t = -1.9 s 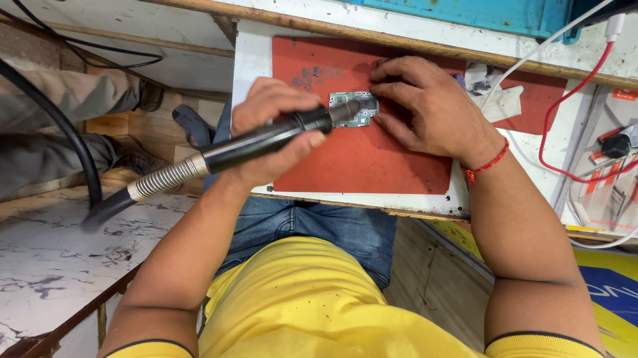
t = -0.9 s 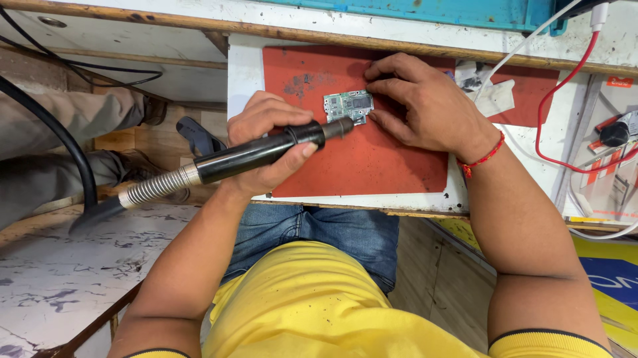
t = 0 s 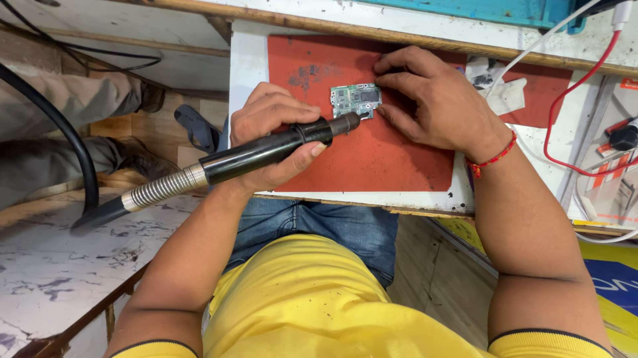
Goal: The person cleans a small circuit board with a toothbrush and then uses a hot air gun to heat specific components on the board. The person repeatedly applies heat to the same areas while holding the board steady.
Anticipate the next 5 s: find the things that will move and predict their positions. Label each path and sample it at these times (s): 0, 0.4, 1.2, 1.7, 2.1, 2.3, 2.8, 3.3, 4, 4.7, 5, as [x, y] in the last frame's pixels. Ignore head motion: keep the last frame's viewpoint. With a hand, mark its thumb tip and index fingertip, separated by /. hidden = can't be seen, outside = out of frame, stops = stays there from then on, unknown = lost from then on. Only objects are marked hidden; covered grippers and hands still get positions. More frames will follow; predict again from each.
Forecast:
black hot air gun: [252, 155] [257, 158] [252, 156] [250, 156] [244, 146] [247, 144] [239, 145] [240, 146] [245, 147] [247, 146] [236, 145]
small green circuit board: [355, 100] [354, 103] [356, 102] [358, 100] [362, 99] [364, 98] [367, 99] [363, 100] [370, 101] [362, 99] [360, 100]
left hand: [323, 149]/[314, 119] [327, 153]/[318, 120] [324, 154]/[317, 122] [320, 148]/[311, 118] [314, 132]/[301, 105] [317, 132]/[305, 104] [308, 129]/[296, 103] [312, 132]/[301, 105] [315, 128]/[304, 101] [314, 131]/[303, 101] [307, 129]/[296, 100]

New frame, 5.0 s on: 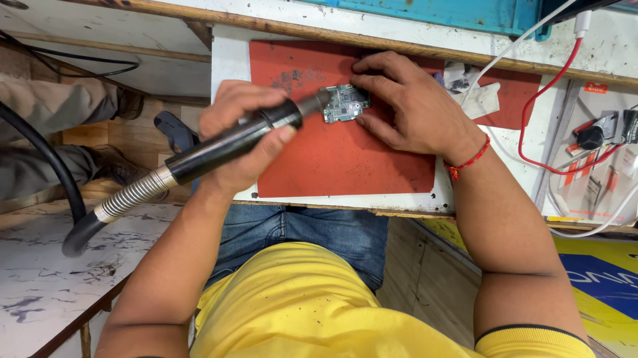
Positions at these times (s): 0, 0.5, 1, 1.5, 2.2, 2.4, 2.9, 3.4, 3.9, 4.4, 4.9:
black hot air gun: [220, 149] [227, 144] [228, 150] [231, 152] [232, 152] [227, 151] [244, 143] [257, 139] [270, 124] [272, 124] [253, 139]
small green circuit board: [345, 102] [340, 109] [335, 110] [334, 110] [335, 110] [336, 110] [336, 102] stops
left hand: [293, 132]/[281, 103] [298, 125]/[284, 95] [301, 139]/[291, 109] [303, 142]/[289, 110] [301, 139]/[289, 109] [294, 135]/[280, 105] [307, 141]/[295, 109] [315, 137]/[297, 108] [316, 132]/[304, 103] [309, 132]/[295, 111] [304, 141]/[297, 117]
right hand: [365, 120]/[354, 81] [363, 116]/[353, 85] [363, 116]/[355, 86] [361, 116]/[354, 87] [363, 118]/[355, 89] [365, 119]/[360, 93] [397, 331]/[404, 315] [429, 148]/[434, 145] [416, 149]/[421, 147] [405, 193]/[410, 192] [392, 223]/[398, 222]

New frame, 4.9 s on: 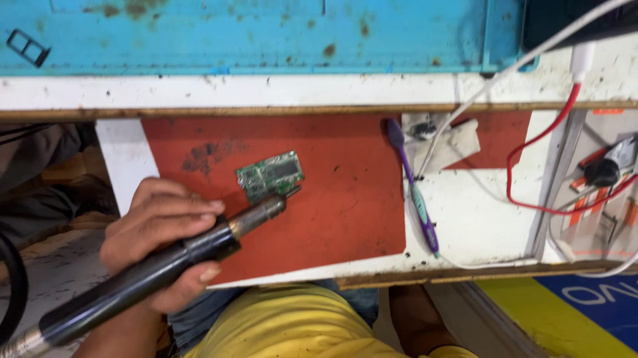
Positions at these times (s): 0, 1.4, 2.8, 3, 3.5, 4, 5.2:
black hot air gun: [135, 283] [114, 310] [125, 289] [120, 291] [96, 303] [105, 304] [115, 300]
small green circuit board: [270, 176] [270, 176] [283, 188] [280, 187] [284, 175] [293, 169] [280, 189]
left hand: [214, 260]/[208, 221] [191, 278]/[181, 226] [201, 269]/[179, 233] [210, 277]/[187, 234] [194, 275]/[170, 234] [199, 275]/[175, 235] [211, 278]/[187, 235]
right hand: [388, 241]/[395, 238] [375, 297]/[384, 293] [310, 203]/[286, 170] [305, 202]/[286, 171] [310, 191]/[296, 162] [321, 187]/[309, 157] [309, 206]/[295, 175]

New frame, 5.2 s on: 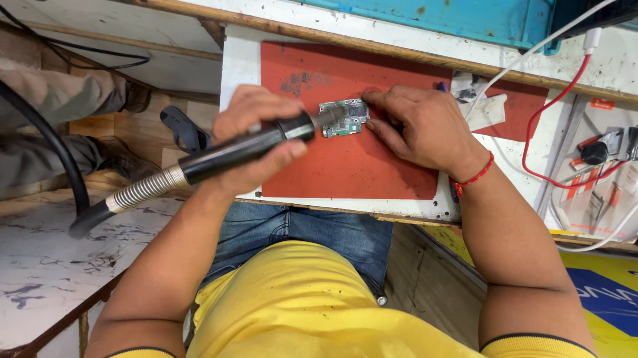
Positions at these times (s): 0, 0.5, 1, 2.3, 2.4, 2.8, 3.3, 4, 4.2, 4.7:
black hot air gun: [233, 152] [234, 153] [236, 158] [245, 161] [233, 149] [233, 153] stops
small green circuit board: [344, 117] [343, 115] [344, 110] [348, 114] [348, 112] [355, 107] [353, 109] [352, 114] [351, 112] [361, 113]
right hand: [372, 125]/[367, 97] [373, 122]/[367, 96] [370, 115]/[368, 89] [374, 120]/[371, 94] [373, 121]/[371, 97] [379, 113]/[378, 88] [380, 118]/[377, 90] [378, 122]/[375, 94] [379, 120]/[376, 92] [376, 130]/[375, 93]

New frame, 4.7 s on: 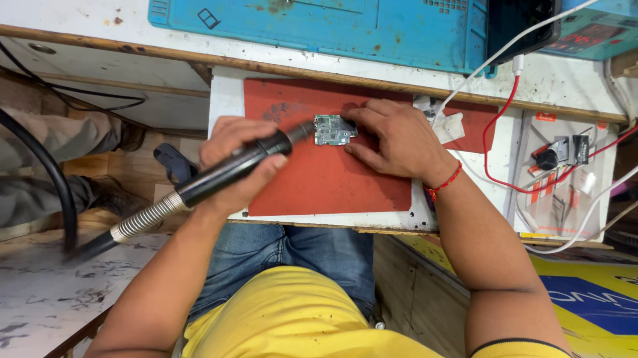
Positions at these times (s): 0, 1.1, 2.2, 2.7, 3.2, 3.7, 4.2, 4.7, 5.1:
small green circuit board: [335, 129] [323, 125] [327, 125] [325, 127] [325, 125] [328, 123] [330, 124] [321, 134] [321, 135]
left hand: [287, 167]/[278, 139] [292, 170]/[280, 138] [287, 167]/[278, 139] [293, 172]/[281, 139] [294, 168]/[280, 133] [284, 163]/[271, 133] [287, 168]/[278, 139] [295, 171]/[283, 137] [288, 156]/[274, 126]
right hand: [351, 144]/[347, 111] [347, 137]/[344, 107] [350, 134]/[345, 109] [351, 138]/[343, 112] [350, 136]/[345, 111] [354, 131]/[348, 106] [355, 131]/[350, 106] [348, 138]/[342, 114] [346, 140]/[341, 117]

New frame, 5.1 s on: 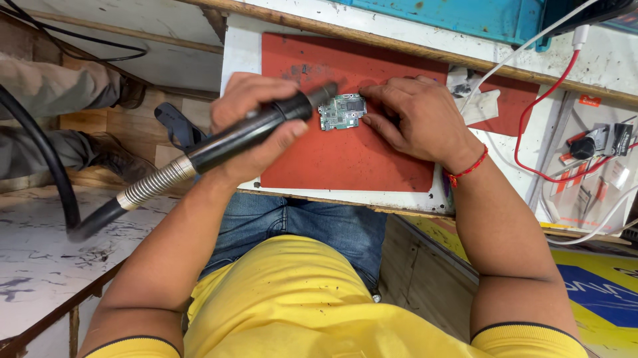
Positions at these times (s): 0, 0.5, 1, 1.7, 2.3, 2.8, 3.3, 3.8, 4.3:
black hot air gun: [239, 136] [240, 137] [238, 142] [237, 141] [245, 151] [252, 152] [245, 149] [247, 151] [252, 156]
small green circuit board: [342, 111] [342, 111] [350, 99] [359, 97] [355, 99] [344, 108] stops
left hand: [309, 131]/[296, 97] [311, 133]/[298, 98] [309, 142]/[298, 105] [305, 137]/[295, 105] [309, 142]/[301, 111] [316, 148]/[306, 110] [307, 147]/[297, 112] [309, 147]/[299, 112] [314, 156]/[308, 120]
right hand: [368, 119]/[365, 93] [368, 119]/[364, 92] [376, 110]/[373, 83] [387, 104]/[383, 79] [381, 108]/[380, 83] [371, 116]/[369, 91] [371, 118]/[367, 91] [371, 124]/[367, 99] [371, 113]/[369, 89]

